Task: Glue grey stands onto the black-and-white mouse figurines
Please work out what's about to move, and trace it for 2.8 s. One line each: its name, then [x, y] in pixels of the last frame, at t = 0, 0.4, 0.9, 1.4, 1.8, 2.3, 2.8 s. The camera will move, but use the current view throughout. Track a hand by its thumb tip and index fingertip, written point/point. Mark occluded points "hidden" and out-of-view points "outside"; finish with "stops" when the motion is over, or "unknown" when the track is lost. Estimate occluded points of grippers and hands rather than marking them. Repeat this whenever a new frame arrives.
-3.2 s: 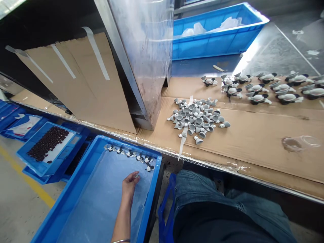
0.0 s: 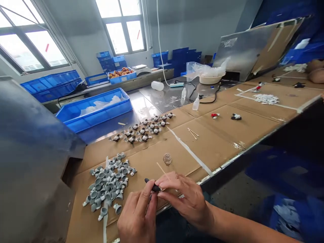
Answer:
black-and-white mouse figurine: [154, 187] [179, 163] [189, 153] hidden hidden hidden hidden
grey stand with white tip: hidden [150, 189] [155, 176] [156, 174] stops
wooden cotton swab: [164, 172] [170, 165] [178, 157] [184, 151] [176, 150] [172, 149] [172, 150]
left hand: [151, 194]/[153, 181] [158, 184]/[153, 176] [158, 178]/[150, 173] [159, 174]/[152, 172] stops
right hand: [161, 192]/[159, 189] [186, 164]/[186, 161] [194, 149]/[193, 144] [183, 152]/[177, 149] [173, 149]/[173, 150] [170, 148]/[170, 150] [170, 149]/[170, 151]

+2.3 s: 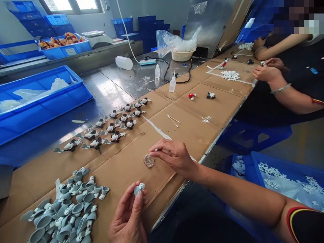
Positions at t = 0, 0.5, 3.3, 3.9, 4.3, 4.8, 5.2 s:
black-and-white mouse figurine: hidden hidden [174, 152] [181, 191] [180, 198] [180, 203] [184, 211]
grey stand with white tip: [139, 189] [138, 190] hidden [159, 198] [160, 207] [161, 211] [165, 218]
wooden cotton swab: [152, 153] [152, 154] [183, 152] [184, 173] [182, 179] [181, 183] [186, 189]
right hand: [150, 153]/[150, 154] [150, 153]/[150, 155] [174, 155]/[173, 149] [187, 198]/[190, 195] [186, 203]/[190, 203] [186, 209]/[191, 208] [191, 216]/[199, 216]

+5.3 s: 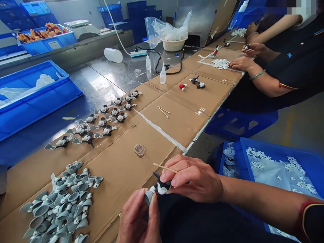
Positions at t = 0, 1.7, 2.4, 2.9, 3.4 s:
black-and-white mouse figurine: [163, 186] [172, 194] [171, 194] [170, 193] [171, 185]
grey stand with white tip: [150, 196] [159, 205] [158, 203] [157, 204] [153, 201]
wooden cotton swab: [166, 168] [183, 176] [183, 175] [181, 173] [181, 161]
left hand: [154, 196]/[143, 190] [160, 203]/[150, 200] [159, 203]/[150, 197] [159, 203]/[148, 198] unknown
right hand: [169, 190]/[174, 187] [179, 200]/[194, 200] [179, 198]/[193, 200] [178, 197]/[191, 197] [176, 191]/[188, 183]

